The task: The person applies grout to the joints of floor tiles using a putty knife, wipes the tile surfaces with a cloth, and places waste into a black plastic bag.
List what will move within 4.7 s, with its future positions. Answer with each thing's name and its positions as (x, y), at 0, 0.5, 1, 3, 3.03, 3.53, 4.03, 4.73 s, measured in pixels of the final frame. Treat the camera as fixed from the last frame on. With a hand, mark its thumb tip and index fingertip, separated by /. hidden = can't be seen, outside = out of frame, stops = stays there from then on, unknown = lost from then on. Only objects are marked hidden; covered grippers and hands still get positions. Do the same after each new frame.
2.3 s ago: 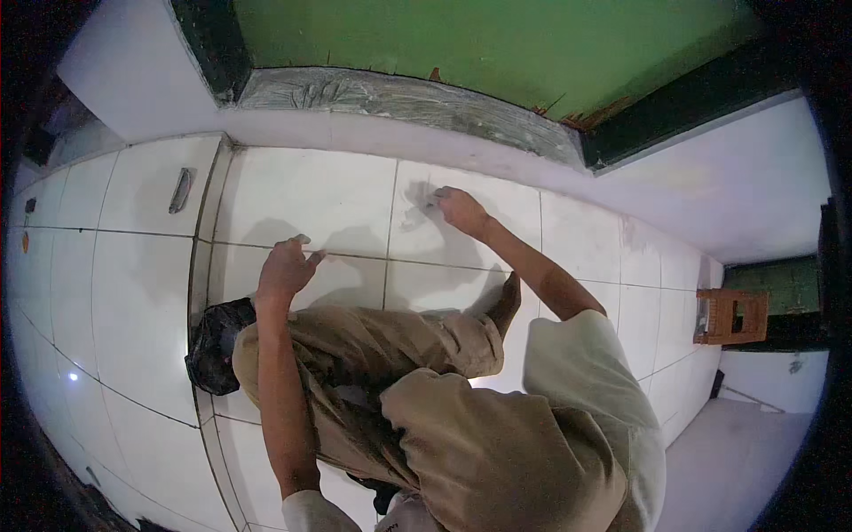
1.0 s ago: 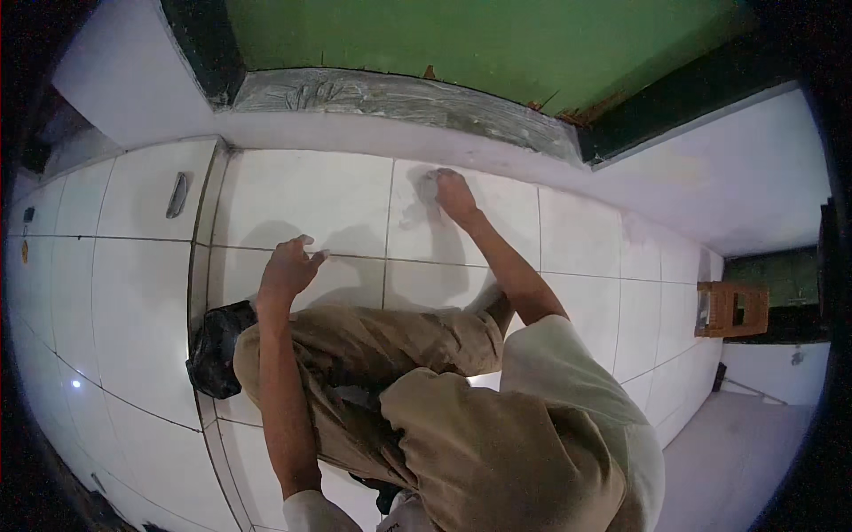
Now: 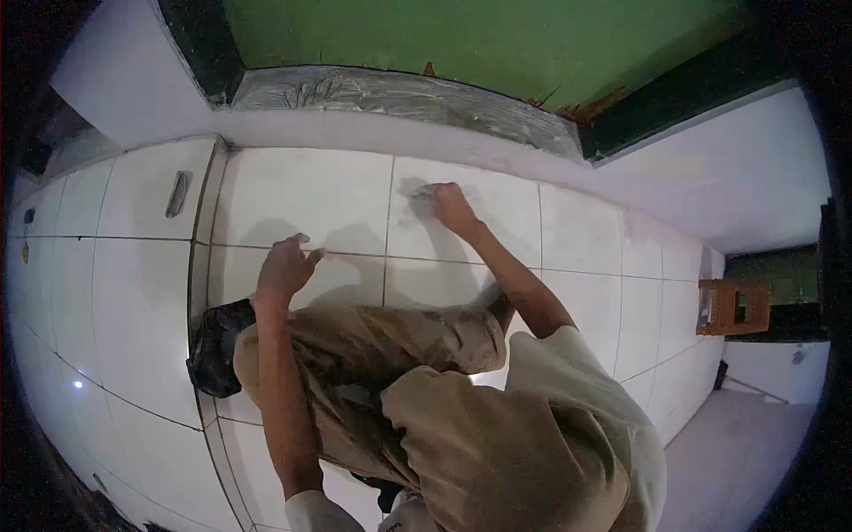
small blue-gray putty scraper: (425, 192) (548, 195) (458, 185) (450, 168) (450, 172) (436, 192) (452, 176) (404, 186)
right hand: (433, 197)/(422, 190) (545, 204)/(548, 192) (464, 201)/(459, 187) (456, 181)/(455, 174) (454, 187)/(452, 178) (444, 200)/(446, 195) (456, 188)/(457, 187) (417, 192)/(410, 185)

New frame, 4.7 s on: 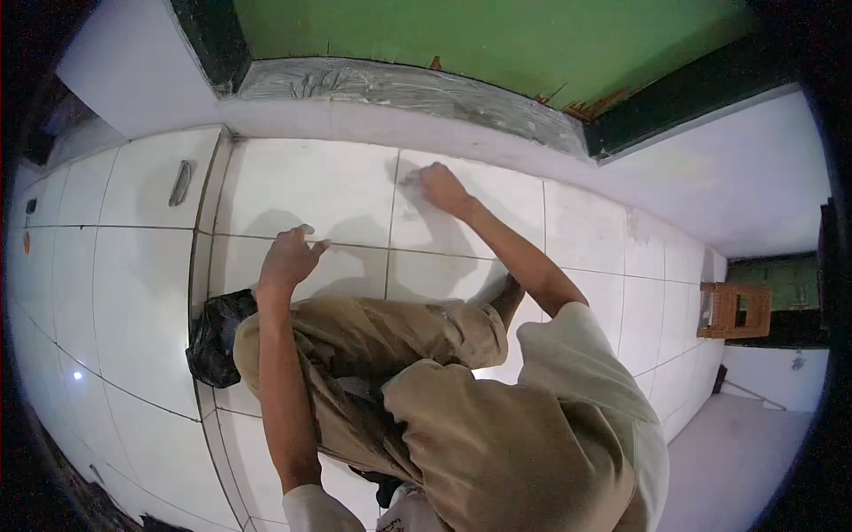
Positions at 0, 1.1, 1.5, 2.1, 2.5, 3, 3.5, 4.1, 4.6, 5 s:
small blue-gray putty scraper: (413, 178) (400, 197) (399, 207) (405, 185) (373, 183) (431, 156) (430, 185) (450, 169) (448, 173) (508, 159)
right hand: (426, 185)/(419, 177) (415, 197)/(411, 195) (415, 211)/(410, 204) (409, 191)/(405, 185) (387, 186)/(382, 180) (433, 157)/(432, 152) (445, 184)/(434, 178) (455, 180)/(444, 173) (458, 180)/(457, 174) (504, 167)/(511, 167)

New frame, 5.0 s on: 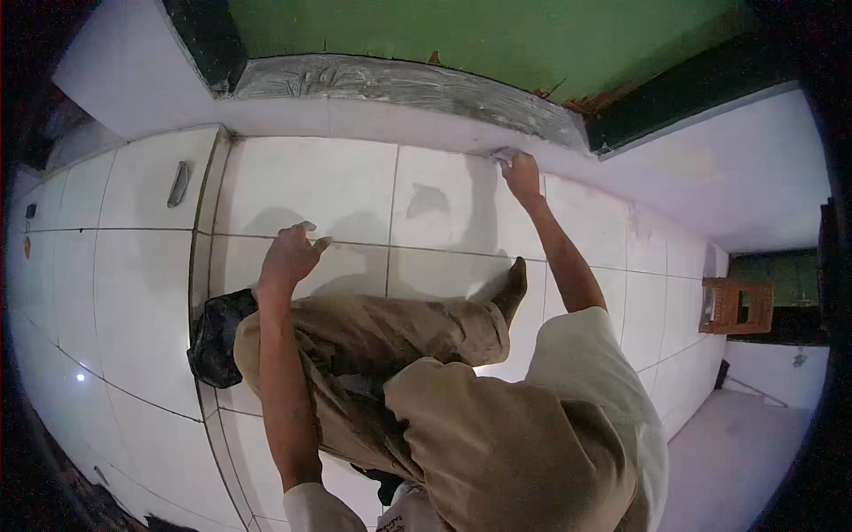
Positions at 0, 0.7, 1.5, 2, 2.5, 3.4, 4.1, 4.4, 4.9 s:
small blue-gray putty scraper: (503, 156) (487, 163) (474, 155) (467, 153) (473, 159) (464, 162) (464, 174) (468, 157) (457, 175)
left hand: (328, 241)/(311, 231) (334, 237)/(317, 226) (332, 240)/(314, 227) (330, 242)/(311, 229) (334, 238)/(317, 225) (336, 238)/(317, 226) (342, 235)/(324, 224) (341, 234)/(322, 224) (203, 181)/(199, 176)
right hand: (500, 163)/(506, 163) (492, 174)/(494, 173) (479, 166)/(475, 157) (469, 165)/(460, 155) (477, 170)/(470, 159) (470, 169)/(472, 167) (470, 180)/(473, 180) (472, 164)/(473, 157) (468, 177)/(458, 168)

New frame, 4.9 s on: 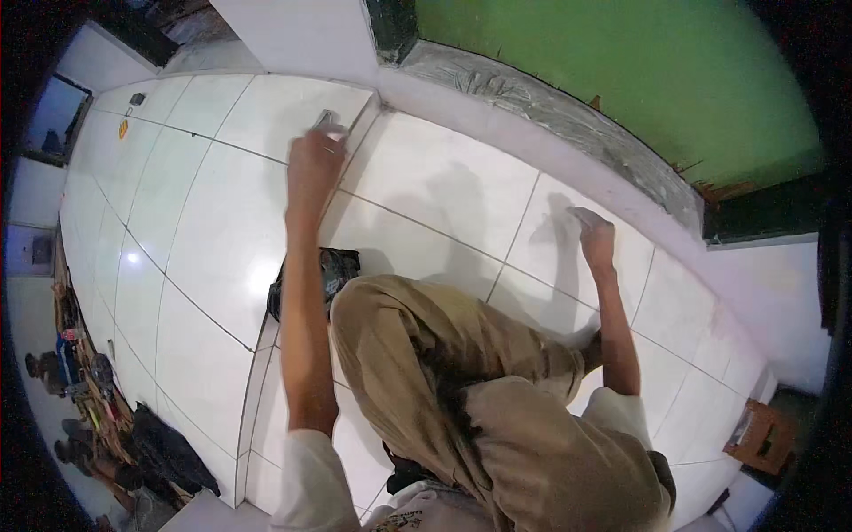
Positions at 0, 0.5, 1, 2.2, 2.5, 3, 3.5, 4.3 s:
small blue-gray putty scraper: (578, 217) (601, 278) (586, 210) (575, 269) (555, 282) (562, 280) (562, 264) (539, 275)
folded gray-mauve cloth: (328, 122) (336, 127) (496, 161) (501, 204) (493, 201) (496, 194) (501, 199) (499, 200)
left hand: (346, 138)/(342, 132) (325, 137)/(317, 138) (485, 166)/(469, 162) (496, 212)/(486, 203) (489, 208)/(480, 201) stops
right hand: (587, 222)/(581, 210) (604, 282)/(605, 272) (585, 221)/(583, 211) (570, 274)/(568, 265) (564, 282)/(562, 276) (565, 292)/(560, 278) (565, 282)/(557, 265) (537, 286)/(532, 270)

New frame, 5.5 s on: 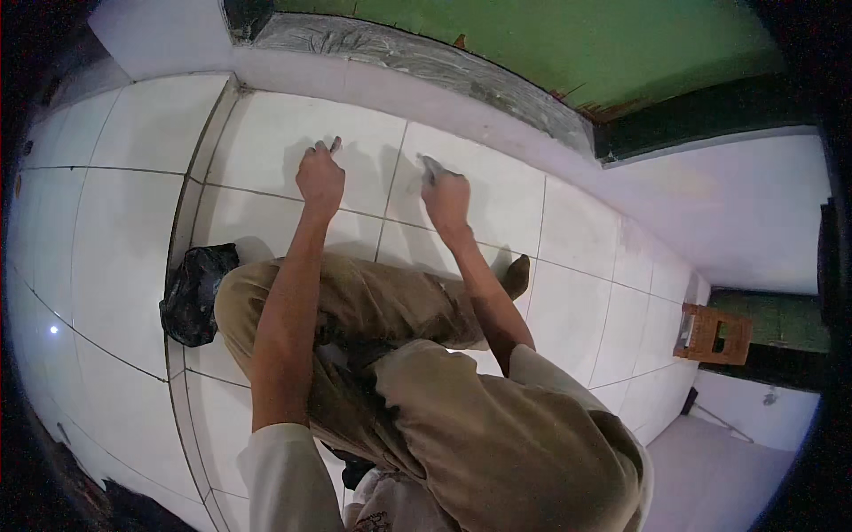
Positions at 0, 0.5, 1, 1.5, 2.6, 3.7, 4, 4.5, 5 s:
small blue-gray putty scraper: (429, 166) (460, 209) (431, 145) (429, 142) (459, 164) (469, 188) (484, 196) (485, 208) (485, 208)
folded gray-mauve cloth: (333, 146) (398, 168) (394, 156) (365, 146) (386, 160) (387, 152) (402, 163) (404, 167) (410, 169)
left hand: (329, 161)/(326, 155) (384, 181)/(388, 172) (392, 170)/(388, 171) (370, 157)/(365, 159) (385, 171)/(382, 174) (383, 148)/(379, 148) (392, 156)/(392, 158) (396, 163)/(392, 165) (404, 154)/(412, 152)
right hand: (428, 178)/(427, 172) (462, 209)/(462, 198) (443, 157)/(430, 143) (437, 158)/(428, 143) (458, 176)/(452, 160) (474, 188)/(476, 181) (476, 192)/(486, 177) (407, 175)/(408, 162) (409, 174)/(415, 173)

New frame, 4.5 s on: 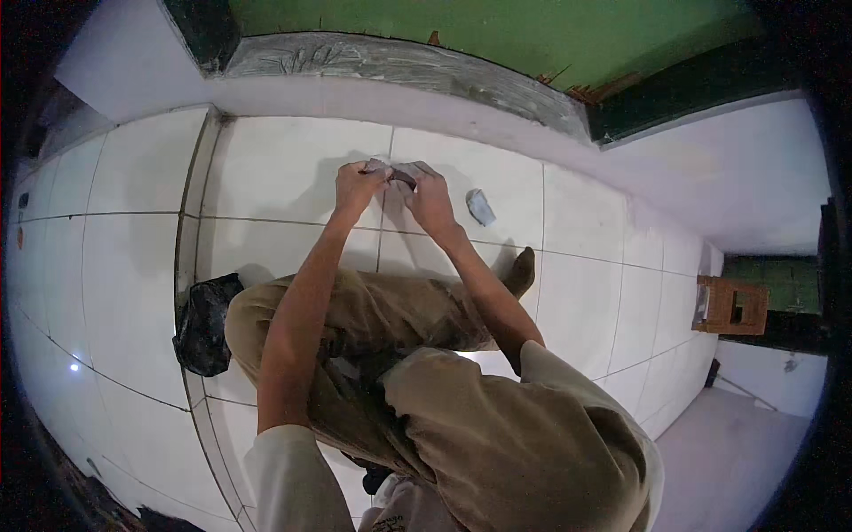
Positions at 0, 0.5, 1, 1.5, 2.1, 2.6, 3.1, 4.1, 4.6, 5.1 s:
folded gray-mauve cloth: (395, 176) (401, 176) (402, 162) (403, 174) (406, 178) (413, 175) (407, 186) (422, 173) (426, 186) (434, 206)
black plastic bag: (204, 325) (204, 325) (204, 325) (204, 325) (204, 325) (204, 325) (204, 325) (204, 325) (204, 325) (219, 308)
left hand: (387, 172)/(384, 174) (392, 163)/(401, 159) (396, 168)/(390, 146) (397, 175)/(396, 158) (400, 172)/(398, 168) (402, 181)/(398, 185) (396, 172)/(405, 179) (411, 179)/(415, 181) (217, 223)/(210, 195) (233, 255)/(229, 245)
right hand: (398, 184)/(397, 171) (401, 182)/(407, 180) (419, 164)/(412, 167) (417, 174)/(415, 168) (418, 181)/(414, 181) (422, 180)/(424, 165) (419, 174)/(411, 164) (424, 171)/(423, 163) (434, 179)/(433, 186) (442, 197)/(437, 201)

